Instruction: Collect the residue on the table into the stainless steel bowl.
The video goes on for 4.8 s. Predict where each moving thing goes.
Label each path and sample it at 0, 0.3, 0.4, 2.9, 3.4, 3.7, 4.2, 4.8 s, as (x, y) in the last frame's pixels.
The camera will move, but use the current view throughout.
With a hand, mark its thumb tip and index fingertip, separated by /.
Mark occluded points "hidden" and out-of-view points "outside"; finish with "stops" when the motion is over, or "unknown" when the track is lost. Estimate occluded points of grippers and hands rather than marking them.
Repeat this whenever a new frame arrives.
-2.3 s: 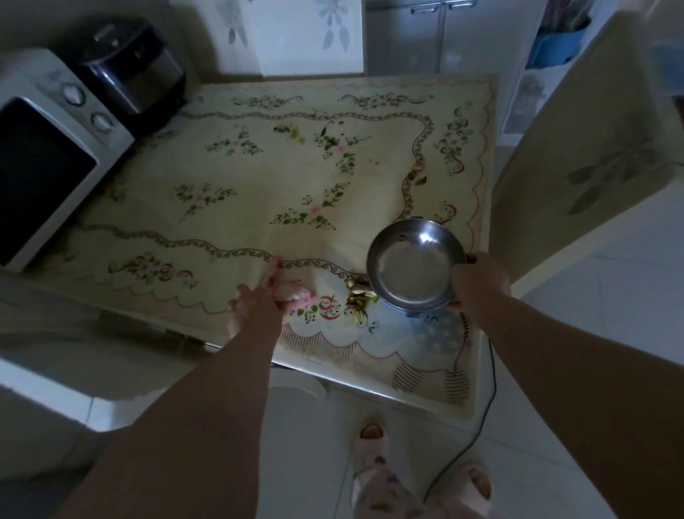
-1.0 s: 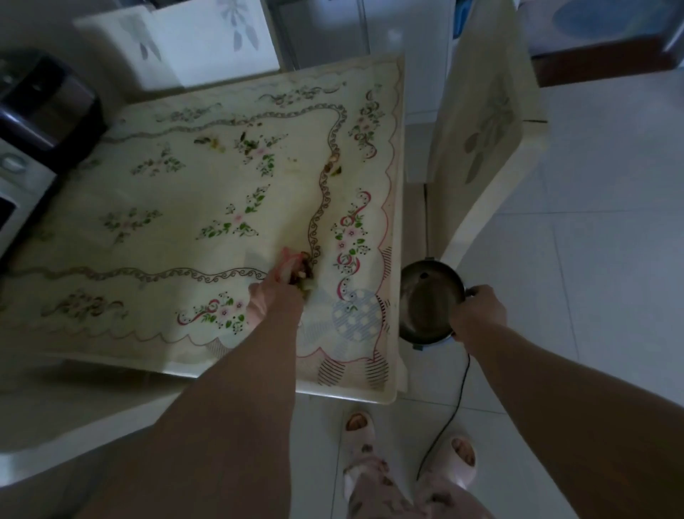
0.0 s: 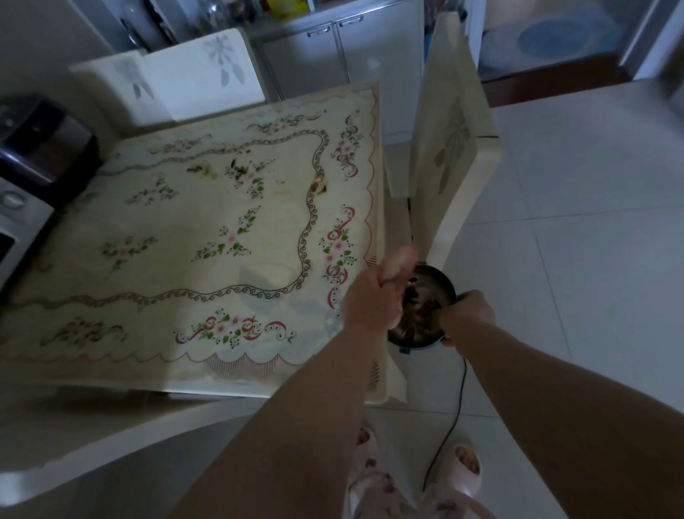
stainless steel bowl with blue exterior: (421, 307) (417, 313) (418, 316) (257, 257) stops
pink and white rag: (397, 265) (290, 284) (300, 294) (311, 271) (300, 208) (298, 197) (318, 153) (326, 155)
left hand: (390, 277)/(396, 274) (304, 285)/(280, 288) (324, 308)/(294, 284) (343, 269)/(305, 264) (318, 201)/(285, 191) (315, 194)/(286, 188) (339, 148)/(311, 154) (312, 150)/(324, 157)
right hand: (439, 314)/(453, 305) (437, 318)/(451, 309) (439, 320)/(451, 311) (381, 161)/(384, 178) (360, 116)/(357, 132) (357, 118)/(352, 134) (355, 93)/(354, 108) (331, 90)/(332, 102)

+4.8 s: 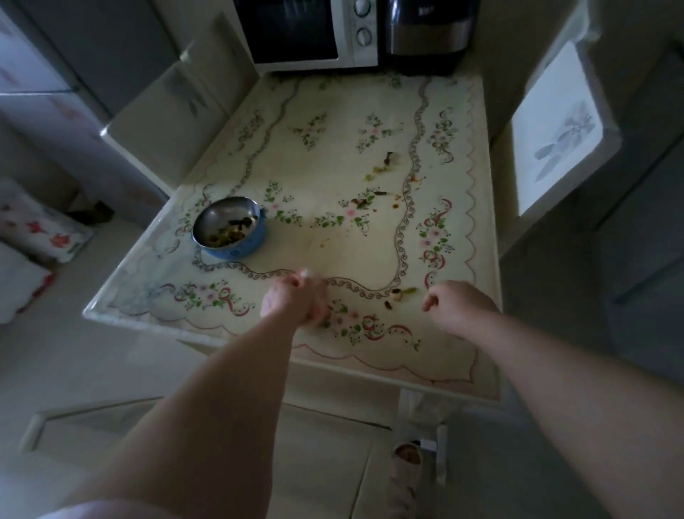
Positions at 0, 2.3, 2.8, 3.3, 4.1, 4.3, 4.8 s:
stainless steel bowl with blue exterior: (230, 228) (542, 286) (522, 325) (546, 294) (391, 229) (360, 228) (276, 245)
pink and white rag: (300, 288) hidden (518, 281) (402, 302) (329, 303) (341, 306) (304, 296)
right hand: (436, 303)/(420, 305) (583, 281)/(588, 281) (556, 312)/(547, 315) (586, 299)/(586, 300) (423, 210)/(424, 219) (393, 207)/(398, 213) (301, 237)/(304, 246)

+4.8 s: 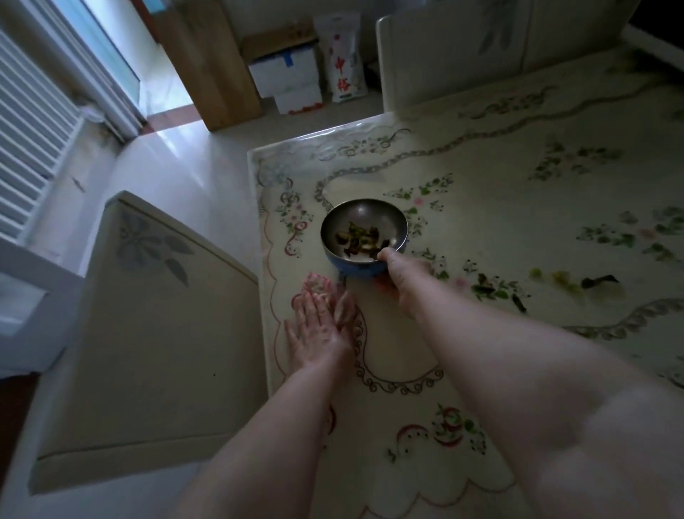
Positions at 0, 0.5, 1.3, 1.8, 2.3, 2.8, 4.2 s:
stainless steel bowl with blue exterior: (364, 235) (340, 223) stops
pink and white rag: (324, 296) (338, 284) (485, 283) (452, 274) (475, 268) (515, 220) outside
left hand: (345, 318)/(312, 289) (350, 297)/(327, 268) (471, 301)/(468, 263) (448, 285)/(435, 275) (440, 259)/(432, 231) (452, 227)/(457, 198) (577, 228)/(575, 215)
right hand: (371, 254)/(376, 263) (457, 242)/(448, 245) (650, 347)/(623, 336) (657, 337)/(629, 326) (496, 262)/(487, 244) (543, 204)/(543, 205) outside

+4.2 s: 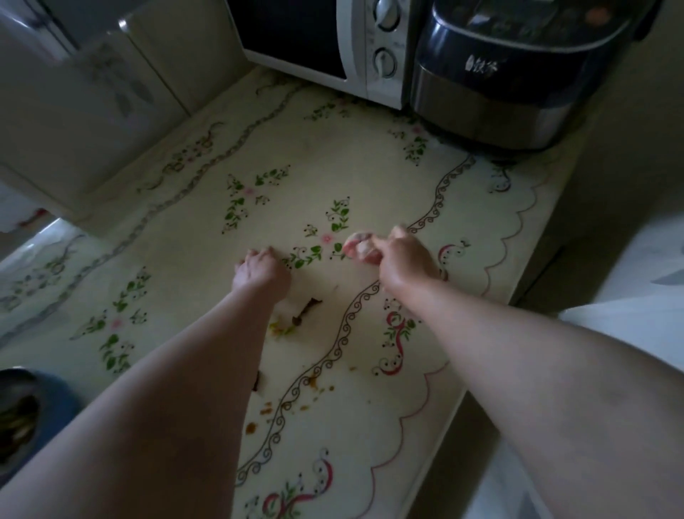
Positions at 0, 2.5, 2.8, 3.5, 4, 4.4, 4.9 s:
pink and white rag: (364, 247) (281, 373) (247, 400) (355, 272) (307, 196) (253, 205) (290, 192)
green and dark brown food scraps: (284, 324) (284, 324) (257, 392) (235, 429) stops
right hand: (379, 235)/(378, 245) (294, 378)/(293, 364) (266, 395)/(262, 377) (377, 261)/(379, 263) (324, 183)/(321, 188) (259, 203)/(251, 186) (248, 194)/(261, 180)

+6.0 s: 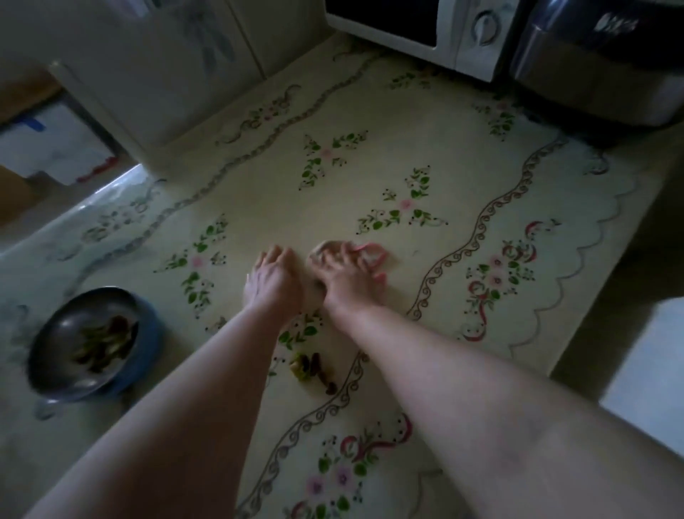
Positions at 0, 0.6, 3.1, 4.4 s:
stainless steel bowl with blue exterior: (92, 345) (92, 345) (338, 259) (330, 247)
pink and white rag: (351, 263) (428, 292) (205, 319) (239, 295)
left hand: (289, 275)/(295, 258) (259, 330)/(282, 304) (230, 312)/(226, 300) (260, 282)/(251, 273)
right hand: (328, 276)/(313, 250) (420, 287)/(417, 280) (346, 295)/(345, 293) (348, 273)/(349, 275)

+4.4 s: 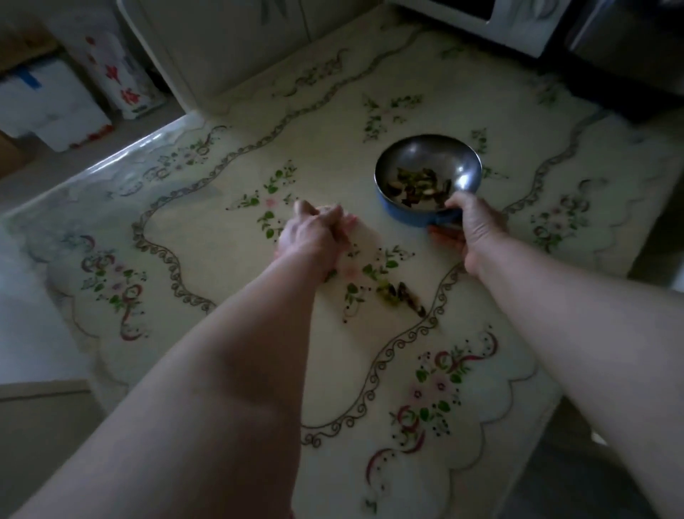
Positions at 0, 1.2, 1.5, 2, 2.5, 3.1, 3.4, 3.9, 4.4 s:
stainless steel bowl with blue exterior: (427, 179) (562, 436) outside outside outside outside outside outside (462, 278)
pink and white rag: (324, 228) (451, 517) (383, 458) (358, 470) (420, 460) outside (365, 480) (322, 485) (279, 328)
green and dark brown food scraps: (400, 295) (491, 514) outside outside outside outside outside outside (467, 292)
left hand: (350, 213)/(334, 210) (477, 488)/(465, 488) (407, 431)/(407, 409) (382, 497)/(359, 434) (428, 453)/(419, 426) (552, 504)/(545, 467) (395, 491)/(383, 440) outside/(302, 459) (286, 344)/(257, 317)
right hand: (445, 202)/(447, 204) (595, 463)/(572, 443) outside outside outside outside outside outside/(514, 512) (488, 310)/(476, 293)

